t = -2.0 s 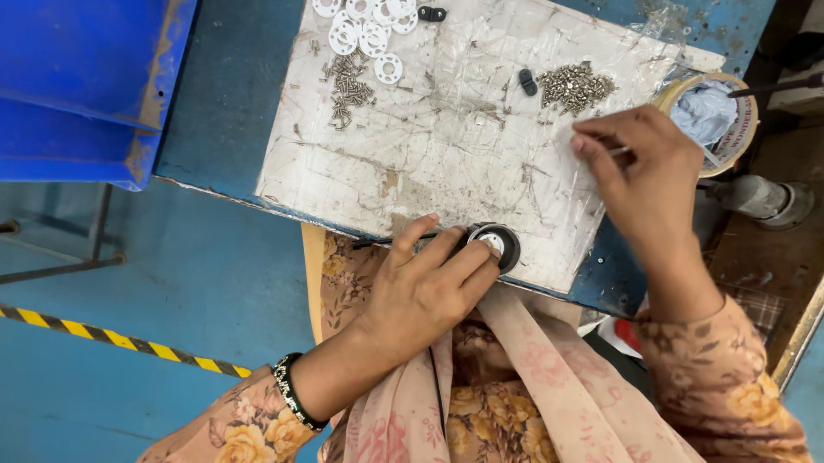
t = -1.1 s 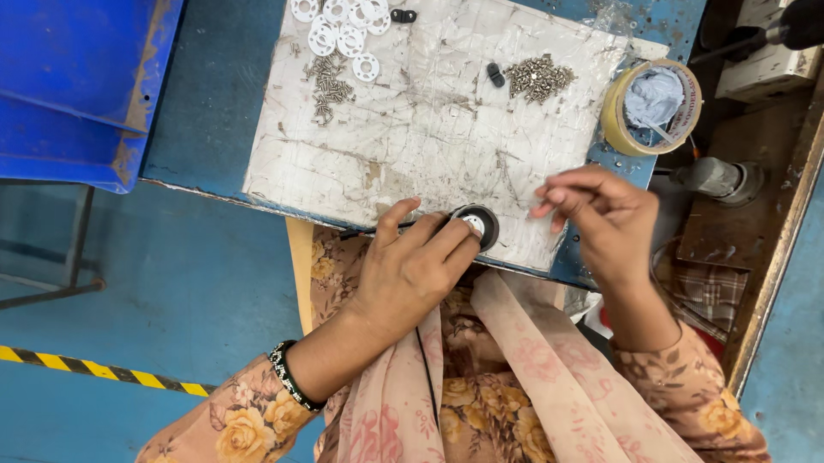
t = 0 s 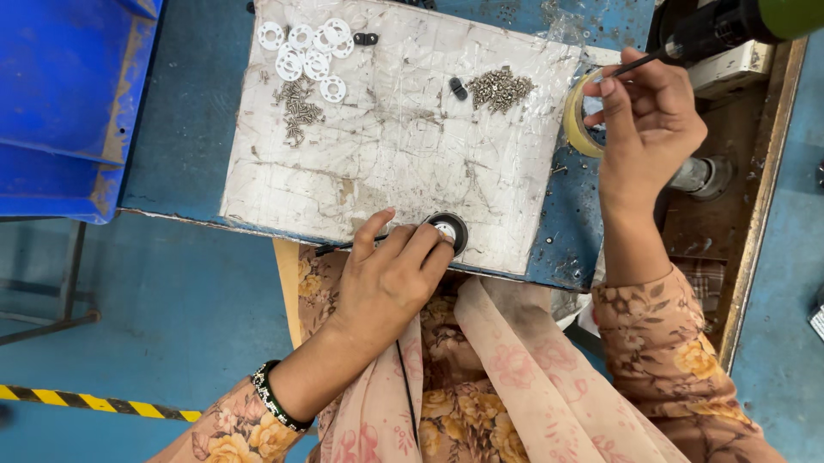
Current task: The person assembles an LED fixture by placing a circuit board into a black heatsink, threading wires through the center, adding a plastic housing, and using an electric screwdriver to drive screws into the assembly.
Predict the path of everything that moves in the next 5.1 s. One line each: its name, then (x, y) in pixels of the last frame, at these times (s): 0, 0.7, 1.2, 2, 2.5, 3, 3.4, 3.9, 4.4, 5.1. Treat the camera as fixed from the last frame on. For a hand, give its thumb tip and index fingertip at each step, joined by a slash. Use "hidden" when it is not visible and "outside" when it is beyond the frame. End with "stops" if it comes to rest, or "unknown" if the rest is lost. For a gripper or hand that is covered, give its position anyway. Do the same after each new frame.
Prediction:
green electric screwdriver: (766, 18) (766, 18) (766, 18) (766, 18) outside (657, 171) (612, 213) (585, 214) (588, 191) (650, 147)
small silver screw: (596, 81) hidden hidden hidden hidden (497, 186) (437, 222) hidden hidden hidden
right hand: (609, 77)/(620, 62) (587, 97)/(598, 102) (592, 102)/(605, 104) (605, 107)/(639, 85) (630, 153)/(659, 108) (679, 219)/(696, 184) (676, 241)/(688, 219) (601, 259)/(657, 195) (635, 171)/(611, 174) (789, 113)/(728, 116)

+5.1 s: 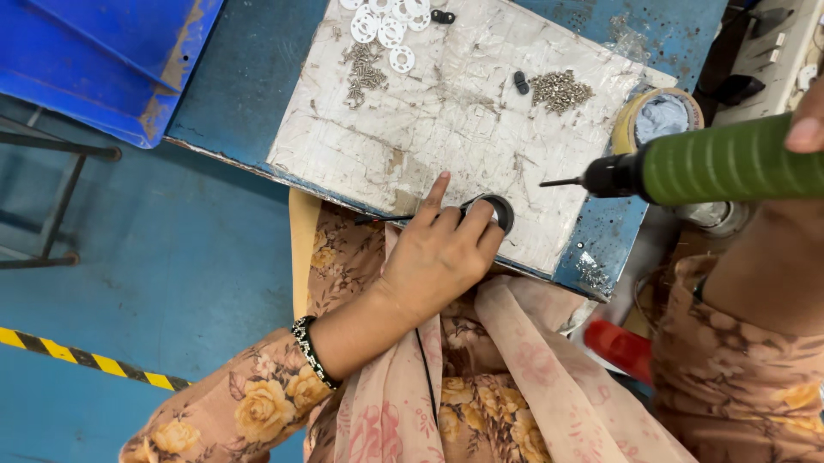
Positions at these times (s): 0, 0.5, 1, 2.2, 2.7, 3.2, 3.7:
green electric screwdriver: (727, 162) (751, 246) (743, 280) (813, 296) (817, 256) (752, 246) (715, 267)
left hand: (480, 239)/(484, 230) (464, 236)/(510, 189) (515, 252)/(490, 191) (530, 112)/(526, 106) (528, 117)/(529, 111) (474, 209)/(483, 198) (478, 220)/(485, 209)
right hand: outside/(821, 138) outside/(816, 197) outside/(811, 238) outside outside outside outside/(812, 326)

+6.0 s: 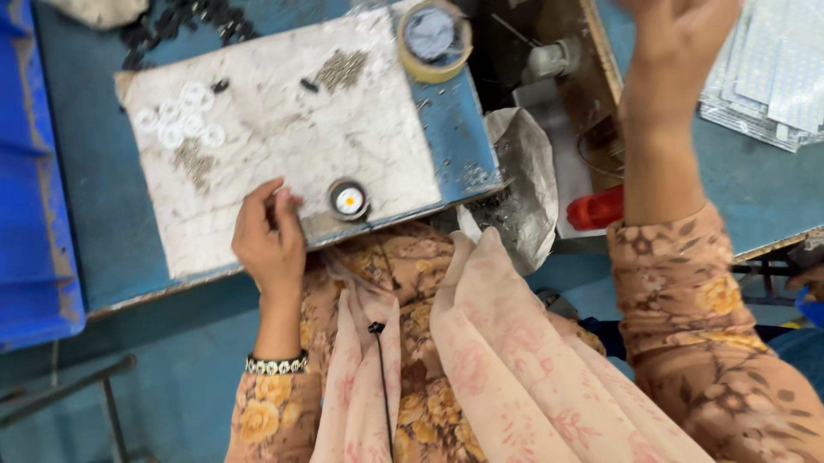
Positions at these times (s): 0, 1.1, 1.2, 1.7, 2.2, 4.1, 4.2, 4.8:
red-handled long-nose pliers: hidden hidden hidden hidden hidden (525, 99) (548, 126) (701, 131)
red-handled cutters: hidden (458, 75) (456, 71) (470, 81) (488, 94) (473, 25) (473, 25) hidden
left hand: (282, 191)/(277, 183) (259, 216)/(255, 202) (252, 228)/(249, 213) (361, 225)/(358, 226) (297, 200)/(288, 194) unknown
right hand: outside (452, 102)/(457, 95) (450, 88)/(454, 85) (425, 71)/(430, 89) (502, 127)/(499, 159) (526, 134)/(538, 144) (555, 161)/(567, 172) (695, 164)/(720, 169)

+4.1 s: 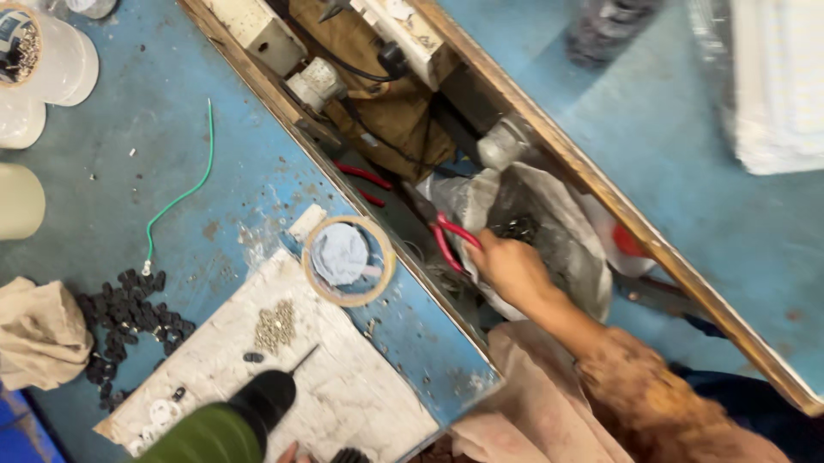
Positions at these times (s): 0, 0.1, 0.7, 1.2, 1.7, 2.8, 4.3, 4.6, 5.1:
black round LED heatsink with wire: (348, 457) (348, 457) (348, 457) (348, 457) (340, 451) (316, 455) stops
green electric screwdriver: (212, 435) (212, 435) (212, 435) (212, 435) (177, 426) (386, 356) outside outside outside
red-handled long-nose pliers: (443, 229) (474, 254) (620, 188) (574, 267) hidden hidden hidden hidden hidden
small silver screw: hidden hidden hidden hidden hidden hidden outside (325, 449) (304, 448)
right hand: (464, 248)/(482, 247) (501, 272)/(519, 272) (632, 229)/(660, 216) (471, 339)/(489, 331) (263, 218)/(276, 217) (499, 247)/(462, 244) (445, 329)/(452, 324) (414, 357)/(420, 348) (354, 386)/(359, 348)

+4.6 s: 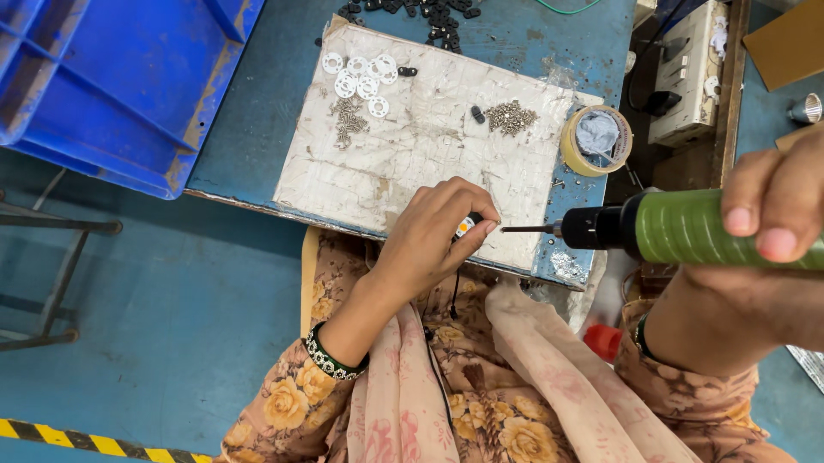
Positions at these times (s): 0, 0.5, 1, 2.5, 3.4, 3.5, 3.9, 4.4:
black round LED heatsink with wire: (469, 228) (469, 228) (469, 228) (452, 225) stops
green electric screwdriver: (702, 228) (725, 202) (722, 196) (653, 204) (624, 163) (615, 152) (609, 157) (618, 153)
small silver screw: (503, 229) (521, 210) (515, 206) (462, 227) (449, 227) hidden hidden hidden
left hand: (492, 226)/(487, 216) (453, 156)/(446, 153) (498, 228)/(492, 194) (464, 250)/(451, 195) (461, 249)/(448, 207) stops
right hand: outside/(807, 255) (745, 221)/(820, 208) (796, 210)/(821, 210) (799, 272)/(677, 151) (737, 207)/(598, 126) (718, 198)/(574, 128) (699, 206)/(552, 141) (758, 199)/(591, 123)

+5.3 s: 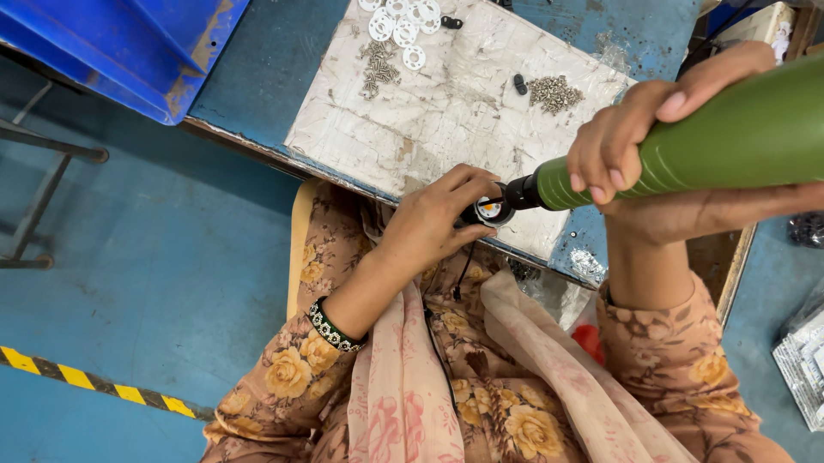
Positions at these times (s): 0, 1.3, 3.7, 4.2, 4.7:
black round LED heatsink with wire: (489, 207) (490, 214) hidden hidden (552, 83)
green electric screwdriver: (689, 148) (708, 160) hidden hidden hidden
left hand: (493, 233)/(493, 191) (493, 239)/(490, 181) (354, 162)/(331, 155) (285, 147)/(271, 141) (197, 168)/(167, 161)
right hand: outside/(673, 114) outside/(739, 91) unknown

